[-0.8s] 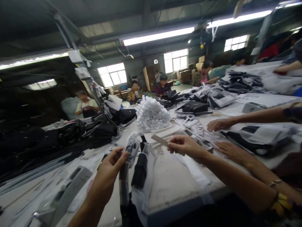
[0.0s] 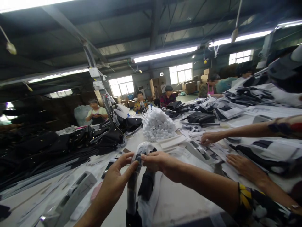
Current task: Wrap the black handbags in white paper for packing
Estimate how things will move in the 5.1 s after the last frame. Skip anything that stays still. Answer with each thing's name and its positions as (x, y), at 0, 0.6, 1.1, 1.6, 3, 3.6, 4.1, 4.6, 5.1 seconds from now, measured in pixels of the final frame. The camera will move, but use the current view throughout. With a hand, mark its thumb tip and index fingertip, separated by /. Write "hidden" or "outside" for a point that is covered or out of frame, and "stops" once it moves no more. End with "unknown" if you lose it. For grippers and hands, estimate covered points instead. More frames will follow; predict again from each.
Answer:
black handbag with buckled strap: (144, 186) (144, 192) (143, 192) (145, 191) (150, 183) hidden hidden (153, 184) (145, 190)
small paper strip: (138, 158) (129, 152) (136, 156) (143, 159) (137, 162) hidden hidden (145, 160) (144, 164)
left hand: (137, 161)/(135, 154) (139, 158)/(122, 144) (142, 162)/(140, 157) (141, 163)/(142, 160) (139, 161)/(134, 155) unknown
right hand: (141, 155)/(141, 165) (140, 156)/(140, 164) (145, 163)/(140, 158) (143, 162)/(143, 159) (200, 151)/(199, 150) unknown

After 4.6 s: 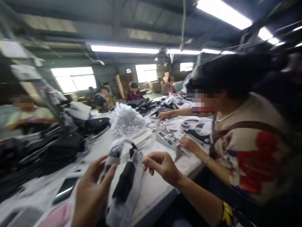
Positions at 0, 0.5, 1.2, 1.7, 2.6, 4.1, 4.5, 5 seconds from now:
black handbag with buckled strap: (123, 183) (116, 192) (118, 187) (122, 192) (125, 183) (124, 174) (119, 176) (119, 179)
small paper strip: (112, 161) (112, 165) (108, 163) (117, 166) (113, 147) (114, 154) (106, 157) (118, 157)
left hand: (113, 167)/(106, 159) (115, 167)/(109, 159) (110, 166)/(105, 158) (119, 170)/(113, 163) (120, 184)/(124, 178) (111, 172)/(121, 180) (103, 174)/(110, 171) (102, 182)/(113, 182)
right hand: (144, 159)/(141, 164) (114, 164)/(119, 173) (125, 161)/(124, 165) (119, 161)/(129, 143) (108, 144)/(116, 130) unknown

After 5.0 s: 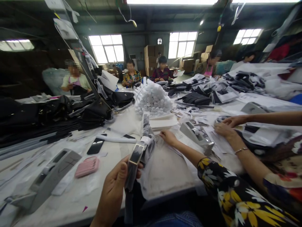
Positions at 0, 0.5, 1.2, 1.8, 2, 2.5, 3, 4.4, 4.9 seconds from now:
black handbag with buckled strap: (143, 161) (138, 163) (138, 169) stops
small paper strip: (145, 140) (136, 137) hidden hidden hidden hidden hidden hidden hidden
paper hang tags on string: (159, 133) (169, 139) (167, 134) (176, 152) (187, 140) (193, 138) (193, 144) (186, 147) (187, 159)
left hand: (128, 163)/(137, 163) (133, 138)/(131, 130) (167, 122)/(162, 124) (185, 127)/(176, 129) (181, 125)/(174, 121) (199, 145)/(192, 141) (194, 143)/(189, 135) (184, 127)/(179, 132) (185, 131)/(181, 134)
right hand: (160, 135)/(161, 136) (168, 121)/(167, 124) (172, 142)/(170, 127) (183, 139)/(174, 133) (188, 133)/(182, 127) (196, 131)/(188, 119) (193, 131)/(188, 126) (190, 139)/(186, 141) (190, 145)/(189, 144)

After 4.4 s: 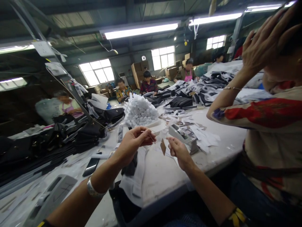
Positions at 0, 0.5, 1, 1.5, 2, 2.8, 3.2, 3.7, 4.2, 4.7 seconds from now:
paper hang tags on string: (163, 146) (160, 156) (172, 143) (169, 143) (159, 148) (151, 154) (149, 152) (146, 175) (122, 171) (126, 179)
left hand: (152, 130)/(152, 135) (155, 133)/(156, 136) (165, 154)/(161, 136) (169, 137)/(168, 135) (159, 137)/(157, 140) (146, 138)/(148, 130) (144, 139)/(147, 131) (100, 159)/(103, 153) (120, 172)/(124, 173) (88, 189)/(95, 188)
right hand: (168, 139)/(168, 142) (162, 144)/(159, 143) (174, 127)/(175, 127) (167, 130)/(167, 130) (155, 149)/(154, 141) (160, 156)/(155, 144) (142, 158)/(145, 139) (135, 165)/(137, 169) (120, 168)/(120, 170) (128, 180)/(129, 177)

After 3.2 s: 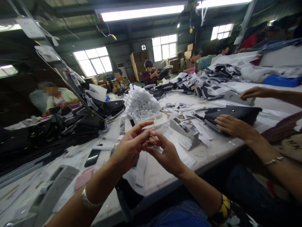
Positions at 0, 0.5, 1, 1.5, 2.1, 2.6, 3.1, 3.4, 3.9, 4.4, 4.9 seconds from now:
paper hang tags on string: (154, 144) (150, 166) (125, 162) (129, 170) (127, 163) (130, 168) (129, 167) (120, 172) (110, 184) (123, 166) (114, 175)
left hand: (149, 131)/(151, 123) (103, 151)/(105, 145) (123, 163)/(127, 164) (91, 180)/(98, 178) (109, 176)/(111, 168) (111, 177)/(111, 165) (114, 174)/(117, 166) (120, 180)/(119, 169) (118, 176)/(120, 170) (114, 177)/(117, 169) (108, 180)/(111, 167)
right hand: (146, 150)/(149, 131) (139, 157)/(140, 161) (123, 159)/(122, 161) (131, 171)/(132, 168) (127, 167)/(126, 159) (126, 176)/(128, 160) (134, 168)/(129, 162) (123, 172)/(107, 166) (119, 177)/(98, 168) (122, 167)/(118, 168) (115, 175)/(108, 177)

